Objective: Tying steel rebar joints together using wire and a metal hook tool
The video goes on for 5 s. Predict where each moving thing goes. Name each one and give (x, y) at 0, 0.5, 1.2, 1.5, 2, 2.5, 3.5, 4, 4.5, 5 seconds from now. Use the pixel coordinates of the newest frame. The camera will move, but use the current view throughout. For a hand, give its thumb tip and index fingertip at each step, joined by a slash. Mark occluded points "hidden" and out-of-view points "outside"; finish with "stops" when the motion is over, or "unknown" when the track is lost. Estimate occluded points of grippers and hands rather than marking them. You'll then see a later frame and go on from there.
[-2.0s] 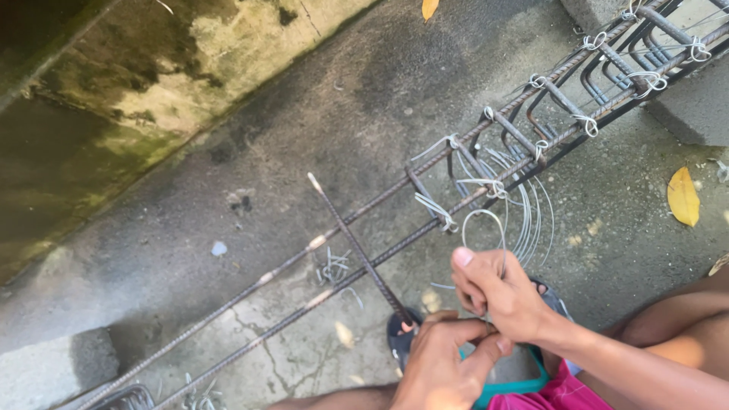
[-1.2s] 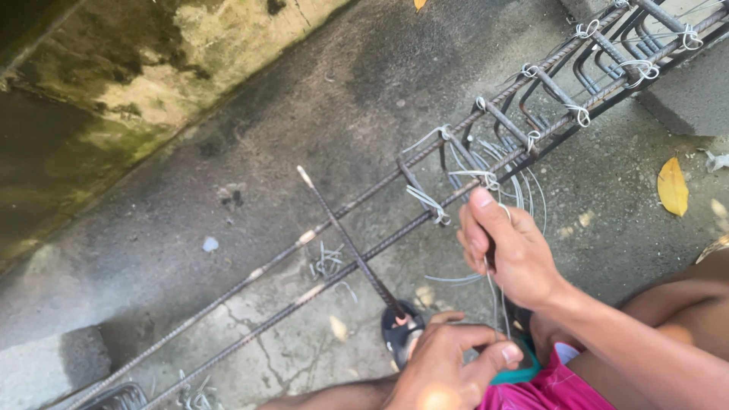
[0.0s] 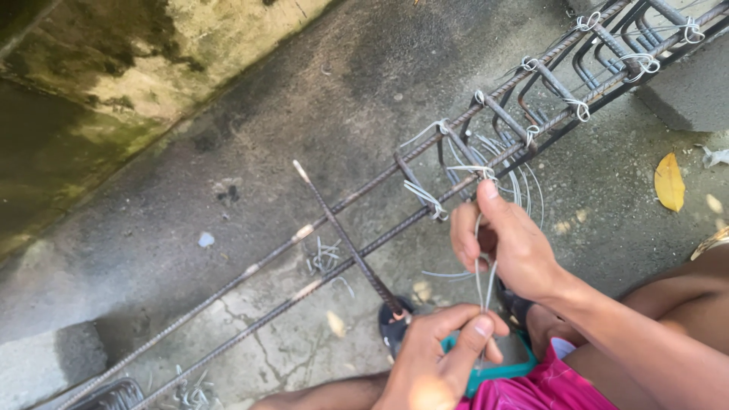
folded silver tie wire: (485, 274) (480, 263) (491, 293) (476, 271) (447, 259) (445, 236) (464, 236) (462, 231) (471, 251) (465, 251)
left hand: (484, 326)/(500, 334) (477, 326)/(493, 338) (495, 346)/(510, 361) (477, 325)/(494, 335) (440, 299)/(460, 302) (435, 291)/(428, 269) (454, 305)/(465, 297) (448, 296)/(445, 285) (460, 314)/(463, 300) (456, 315)/(458, 303)
right hand: (492, 182)/(477, 256) (491, 190)/(469, 240) (512, 242)/(486, 239) (483, 227)/(462, 221) (452, 239)/(433, 231) (443, 228)/(428, 214) (483, 183)/(462, 184) (476, 183)/(449, 178) (490, 189)/(469, 195) (475, 195)/(453, 198)

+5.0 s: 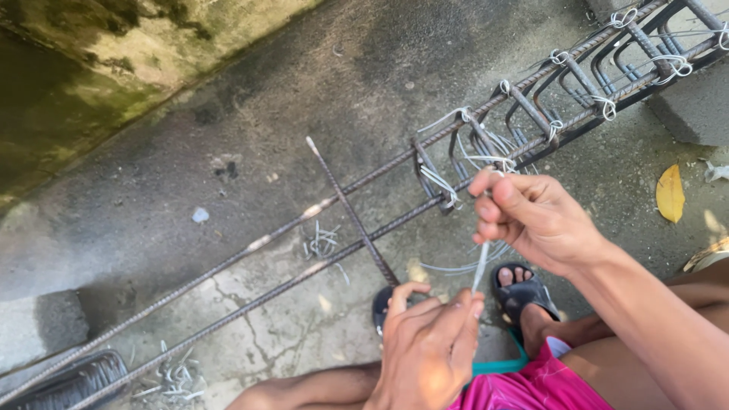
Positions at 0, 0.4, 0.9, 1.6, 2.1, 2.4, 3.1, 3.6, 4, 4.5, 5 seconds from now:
folded silver tie wire: (485, 245) (475, 226) (451, 241) (424, 215) (431, 212) (435, 214) (465, 239) (457, 287) (485, 226) (529, 128) (622, 95)
rebar hook tool with looped handle: (362, 231) (362, 231) (362, 231) (362, 231) (362, 231) (362, 231) (362, 231) (362, 231) (362, 231) (334, 194) (404, 247)
left hand: (472, 309)/(475, 297) (461, 294)/(462, 280) (450, 301)/(459, 299) (431, 286)/(439, 274) (437, 283)/(442, 269) (438, 285)/(445, 275) (445, 299)/(448, 298) (436, 307)/(438, 298) (418, 296)/(419, 291) (349, 226)/(338, 215) (393, 287)/(393, 276)
right hand: (499, 188)/(475, 191) (480, 196)/(466, 175) (456, 214)/(444, 193) (439, 207)/(428, 181) (452, 214)/(425, 193) (453, 198)/(438, 177) (462, 214)/(444, 200) (485, 268)/(469, 265) (445, 296)/(425, 276) (546, 155)/(520, 148) (622, 125)/(594, 116)

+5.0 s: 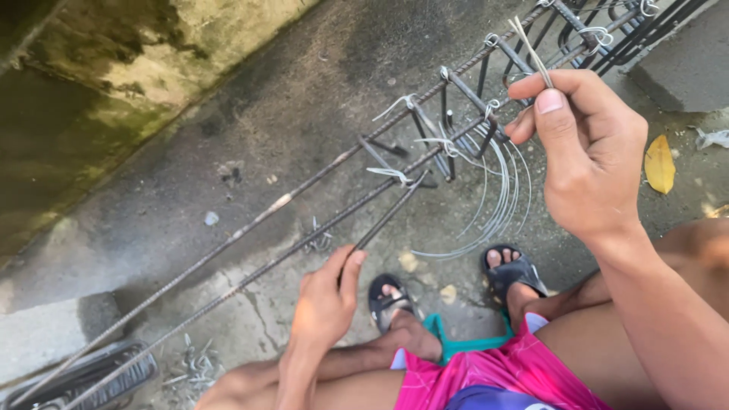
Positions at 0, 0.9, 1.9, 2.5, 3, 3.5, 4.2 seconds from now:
folded silver tie wire: (542, 71) (408, 165) (402, 170) (400, 169) (402, 168) (404, 167) (407, 179)
rebar hook tool with looped handle: (370, 233) (326, 191) (287, 157) (287, 180) (294, 149) (302, 169) (293, 201)
left hand: (361, 272)/(364, 262) (321, 224)/(323, 207) (303, 183)/(294, 161) (316, 182)/(314, 160) (300, 175)/(298, 154) (311, 183)/(316, 166) (283, 224)/(281, 211)
right hand: (544, 100)/(522, 92) (398, 180)/(401, 168) (392, 178)/(407, 173) (393, 176)/(402, 164) (394, 174)/(403, 164) (395, 177)/(404, 168) (395, 179)/(415, 181)

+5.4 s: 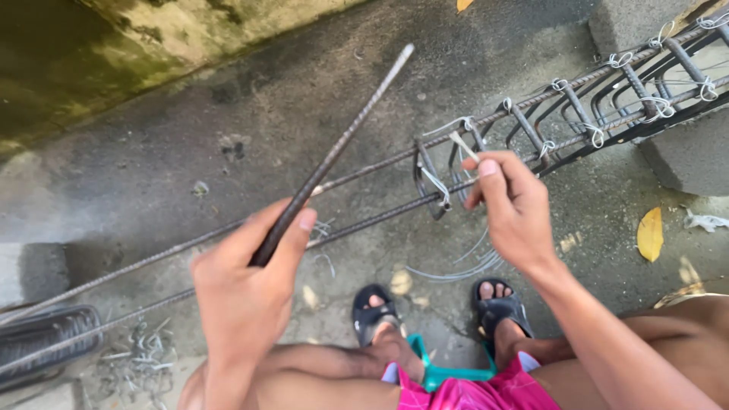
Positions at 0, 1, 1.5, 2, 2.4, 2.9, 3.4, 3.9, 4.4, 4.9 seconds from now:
folded silver tie wire: (469, 151) (424, 148) (431, 150) (434, 128) (428, 124) (427, 121) hidden hidden hidden (427, 149)
rebar hook tool with looped handle: (319, 173) (337, 178) (340, 192) (352, 180) (296, 156) (315, 204) (332, 213) (328, 231) (340, 207) (336, 170)
rectangular steel stirrup: (431, 171) (431, 171) (431, 171) (431, 171) (431, 171) (431, 171) (433, 174) (440, 171) (440, 166) (438, 158)
left hand: (303, 224)/(294, 206) (313, 247)/(296, 223) (315, 260)/(298, 233) (330, 244)/(315, 218) (285, 213)/(278, 184) (293, 250)/(292, 231) (315, 253)/(316, 236) (305, 275)/(310, 255) (313, 251)/(314, 221) (292, 202)/(302, 175)
right hand: (483, 169)/(465, 166) (431, 125)/(427, 135) (438, 125)/(438, 131) (438, 108)/(440, 119) (428, 105)/(434, 116) (426, 104)/(431, 112) (411, 179)/(412, 170) (441, 167)/(429, 156) (431, 208)/(408, 179) (419, 200)/(402, 174)

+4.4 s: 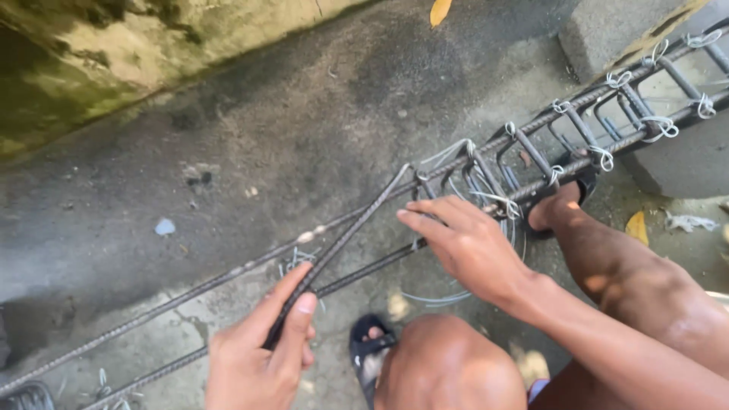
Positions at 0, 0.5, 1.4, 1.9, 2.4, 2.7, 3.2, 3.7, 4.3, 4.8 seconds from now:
folded silver tie wire: hidden (417, 179) (412, 167) (409, 160) (423, 146) (421, 143) (416, 138) (423, 132) stops
rebar hook tool with looped handle: (330, 253) (327, 219) (358, 215) (359, 221) (350, 246) (354, 260) (325, 239) (312, 197) (317, 217) (324, 226)
left hand: (305, 309)/(302, 273) (282, 267)/(288, 231) (313, 270)/(325, 238) (319, 279)/(329, 246) (325, 302)/(325, 270) (336, 315)/(330, 278) (306, 288)/(306, 250) (273, 207)/(290, 207) (285, 235)/(303, 217) (287, 241)/(310, 222)
right hand: (427, 241)/(400, 214) (413, 234)/(394, 209) (413, 202)/(416, 156) (418, 185)/(413, 162) (423, 174)/(413, 167) (419, 168)/(412, 163) (420, 162)/(407, 163) (428, 154)/(411, 157) (425, 151)/(411, 157) (427, 148)/(415, 158)

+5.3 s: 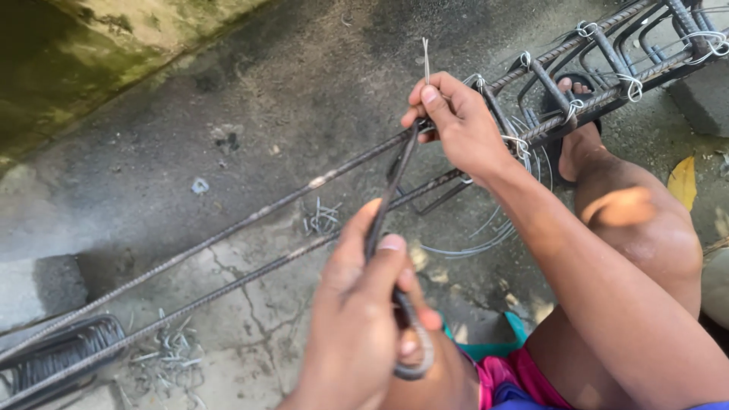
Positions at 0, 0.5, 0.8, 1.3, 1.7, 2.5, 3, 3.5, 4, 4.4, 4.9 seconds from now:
folded silver tie wire: (427, 74) (419, 76) (421, 78) (413, 77) (410, 77) (419, 84) (422, 81) (409, 78) (389, 77) (394, 85) (390, 88)
rebar hook tool with looped handle: (380, 213) (386, 199) (327, 128) (270, 83) (289, 92) (330, 202) (427, 259) (347, 196) (411, 195) (442, 198) (474, 163)
left hand: (389, 245)/(385, 205) (385, 257)/(401, 168) (365, 209)/(333, 114) (226, 52)/(230, 52) (233, 36)/(247, 63) (265, 214)/(293, 200) (491, 252)/(470, 172) (185, 168)/(231, 142) (307, 203)/(365, 113) (408, 222)/(420, 144) (498, 213)/(493, 126)
right hand: (423, 90)/(412, 100) (419, 93)/(407, 104) (418, 94)/(407, 107) (411, 97)/(401, 108) (411, 96)/(399, 104) (428, 137)/(402, 93) (391, 140)/(409, 99) (392, 139)/(407, 77) (399, 127)/(397, 80) (396, 131)/(402, 86) (402, 127)/(397, 99)

